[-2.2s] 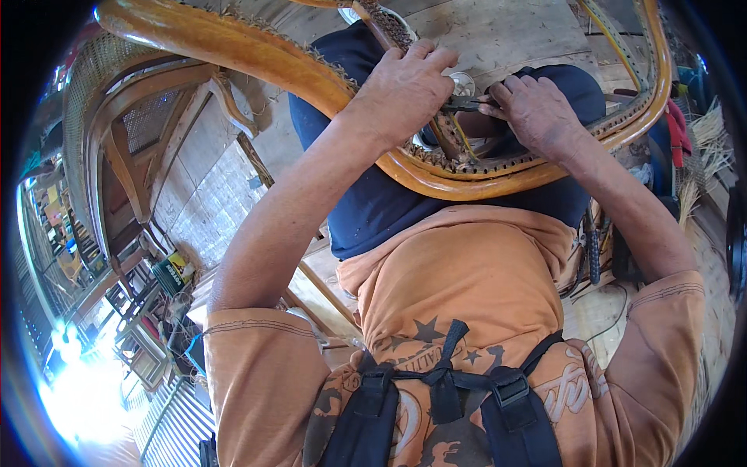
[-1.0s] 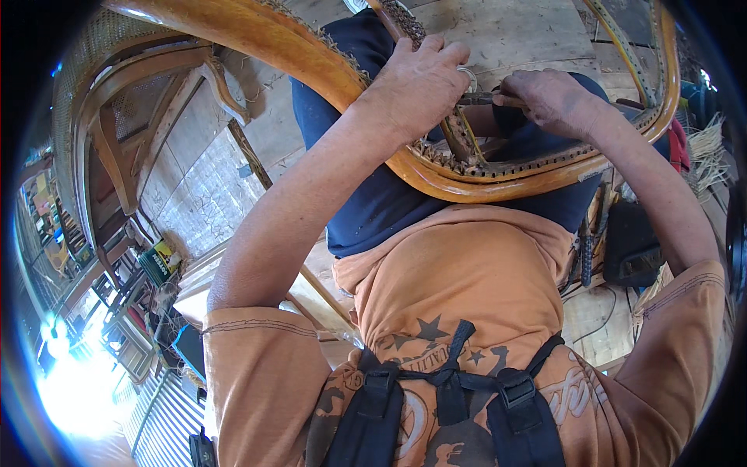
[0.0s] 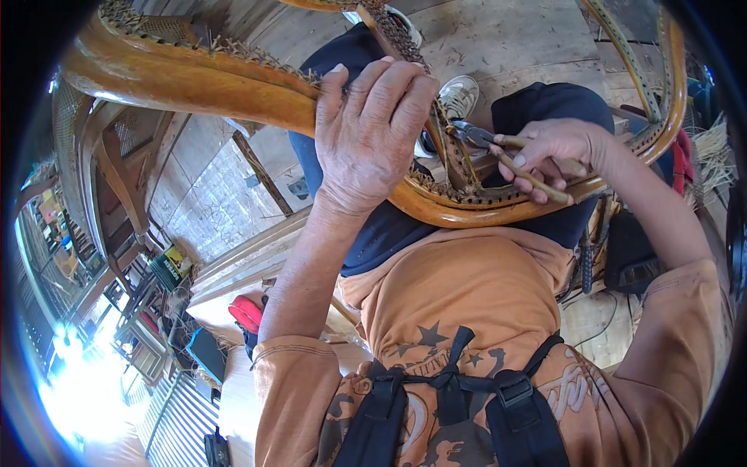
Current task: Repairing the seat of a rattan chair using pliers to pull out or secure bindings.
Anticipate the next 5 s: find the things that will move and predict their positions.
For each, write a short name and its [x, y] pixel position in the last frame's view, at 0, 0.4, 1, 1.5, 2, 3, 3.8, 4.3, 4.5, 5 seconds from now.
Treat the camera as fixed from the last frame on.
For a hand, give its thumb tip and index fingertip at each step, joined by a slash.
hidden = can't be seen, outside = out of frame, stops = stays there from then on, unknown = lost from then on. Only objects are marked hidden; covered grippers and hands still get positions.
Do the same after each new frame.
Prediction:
metal pliers with tan handles: [504, 149] [484, 192] [481, 188] [506, 180] [555, 140] [572, 147] [577, 151] [584, 145] stops
bare rattan chair frame: [268, 96] [263, 104] [284, 59] [283, 58] [274, 80] [245, 95] [274, 87] [289, 83] [284, 84] [263, 90]
left hand: [407, 105]/[428, 82] [412, 106]/[434, 85] [427, 113]/[435, 86] [432, 115]/[439, 87] [501, 146]/[501, 126] [412, 145]/[408, 138] [414, 140]/[413, 132] [424, 146]/[422, 139] [423, 150]/[416, 142] [418, 147]/[409, 140]
right hand: [513, 170]/[507, 177] [482, 203]/[466, 206] [487, 199]/[468, 193] [514, 206]/[504, 203] [551, 176]/[546, 146] [553, 157]/[556, 147] [565, 152]/[565, 137] [574, 149]/[572, 136] [573, 150]/[571, 138] [568, 152]/[567, 140]

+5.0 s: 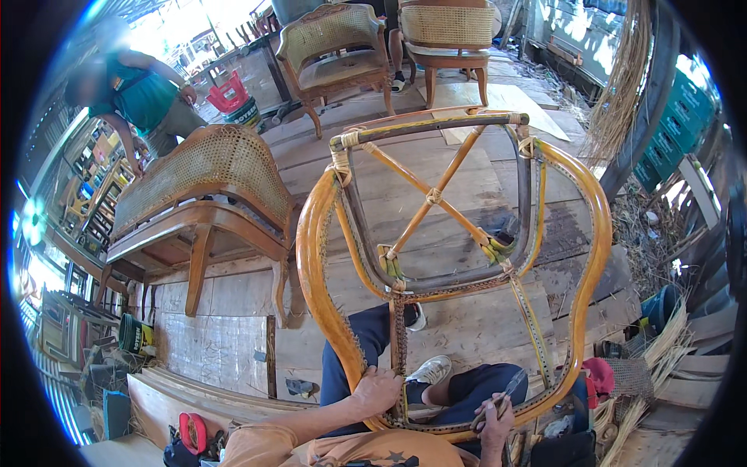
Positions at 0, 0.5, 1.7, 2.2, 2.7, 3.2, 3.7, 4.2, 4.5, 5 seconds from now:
bare rattan chair frame: [329, 318] [331, 319] [342, 324] [347, 320] stops
right hand: [491, 402]/[493, 396] [491, 402]/[494, 395] [496, 400]/[498, 393] [496, 399]/[498, 392] [497, 397]/[499, 391] [496, 398]/[498, 392] [497, 398]/[499, 392] [496, 398]/[498, 392] [505, 395]/[498, 391] [517, 395]/[498, 391]

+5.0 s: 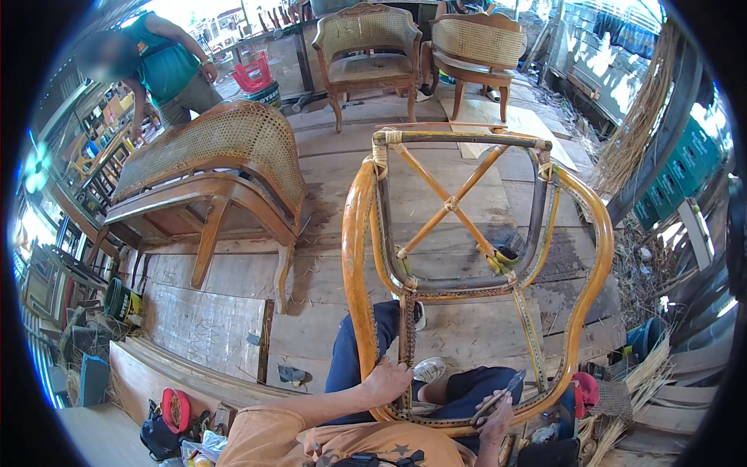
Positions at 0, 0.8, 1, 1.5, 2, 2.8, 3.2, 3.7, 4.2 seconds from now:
metal pliers with tan handles: [501, 395] [476, 396] [475, 400] [464, 395] [452, 401] [408, 409] [404, 411] [411, 407] [442, 423]
bare rattan chair frame: [360, 313] [361, 314] [363, 313] [369, 313] [350, 301] [345, 296] [349, 307] [355, 309] [352, 299]
left hand: [402, 383]/[403, 377] [407, 384]/[408, 380] [407, 382]/[407, 380] [409, 378]/[409, 374] [399, 378]/[395, 375] [404, 376]/[398, 372] [404, 381]/[402, 377] [410, 379]/[406, 376] [415, 355]/[425, 346]
right hand: [513, 396]/[495, 392] [489, 394]/[470, 397] [487, 398]/[467, 401] [461, 404]/[452, 397] [446, 406]/[442, 401] [411, 404]/[392, 416] [407, 404]/[396, 414] [403, 411]/[400, 417] [438, 427]/[433, 424]

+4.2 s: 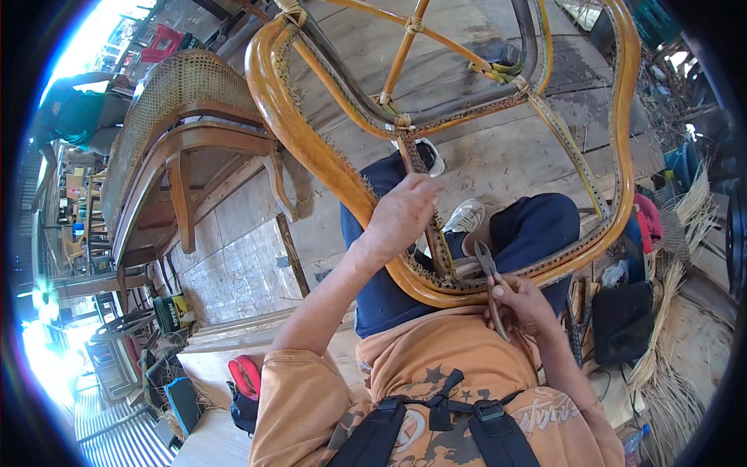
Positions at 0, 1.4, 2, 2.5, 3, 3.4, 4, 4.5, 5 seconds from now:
metal pliers with tan handles: [496, 284] [471, 229] [468, 231] [469, 228] [472, 223] [477, 227] [504, 227] [473, 226] [468, 227]
left hand: [432, 203]/[441, 188] [431, 228]/[438, 223] [436, 224]/[439, 222] [435, 222]/[438, 222] [433, 221]/[437, 221] [435, 204]/[441, 200] [429, 228]/[441, 223] [429, 220]/[432, 218] [429, 218]/[434, 216]
right hand: [492, 291]/[486, 287] [479, 237]/[480, 214] [479, 237]/[481, 225] [482, 230]/[482, 222] [490, 225]/[487, 218] [499, 235]/[504, 237] [523, 235]/[519, 221] [494, 239]/[490, 217] [486, 238]/[483, 216]

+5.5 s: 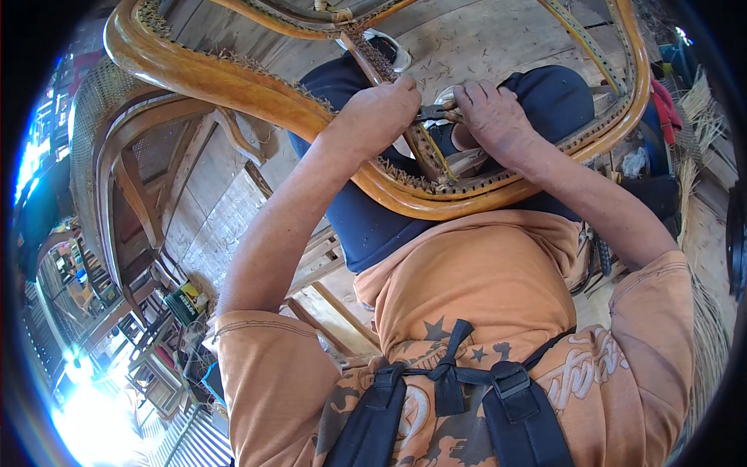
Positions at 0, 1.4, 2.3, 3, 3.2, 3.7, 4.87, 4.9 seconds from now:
metal pliers with tan handles: [449, 112] [458, 106] [453, 120] [458, 124] [467, 99] [540, 78] [550, 218] [545, 218]
bare rattan chair frame: [266, 97] [279, 101] [272, 100] [276, 101] [274, 97] [277, 108] [319, 104] [318, 104]
left hand: [402, 108]/[410, 103] [401, 102]/[408, 100] [407, 110]/[410, 108] [407, 107]/[412, 107] [407, 106]/[407, 106] [419, 156]/[426, 140] [484, 171]/[489, 160] [484, 172]/[489, 161]
right hand: [473, 115]/[463, 95] [485, 109]/[480, 99] [479, 128]/[474, 107] [484, 125]/[478, 116] [484, 113]/[479, 103] [528, 84]/[514, 87] [551, 227]/[540, 222] [549, 231]/[534, 224]

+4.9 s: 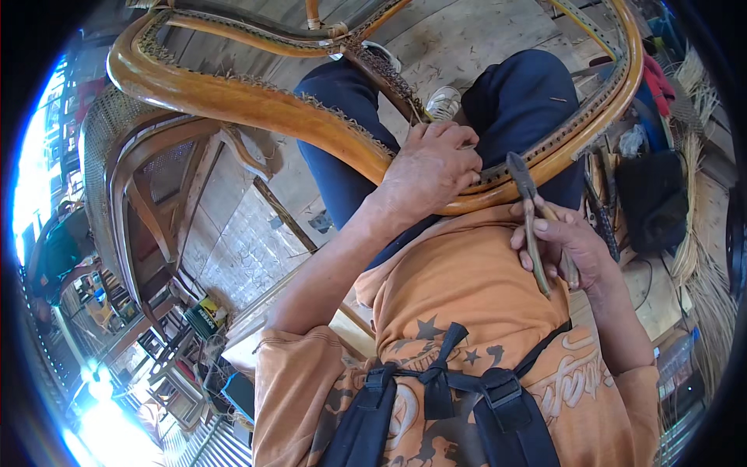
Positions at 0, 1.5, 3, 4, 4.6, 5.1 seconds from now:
metal pliers with tan handles: [533, 207] [501, 205] [505, 203] stops
left hand: [468, 168]/[472, 156] [471, 231]/[477, 220] [469, 229]/[473, 217] [471, 221]/[483, 196] [482, 221]/[488, 192] [479, 217]/[486, 185]
right hand: [537, 220]/[524, 214] [497, 214]/[496, 223] [516, 203]/[506, 219] [515, 213]/[495, 220] [509, 202]/[495, 226] [517, 196]/[496, 216]

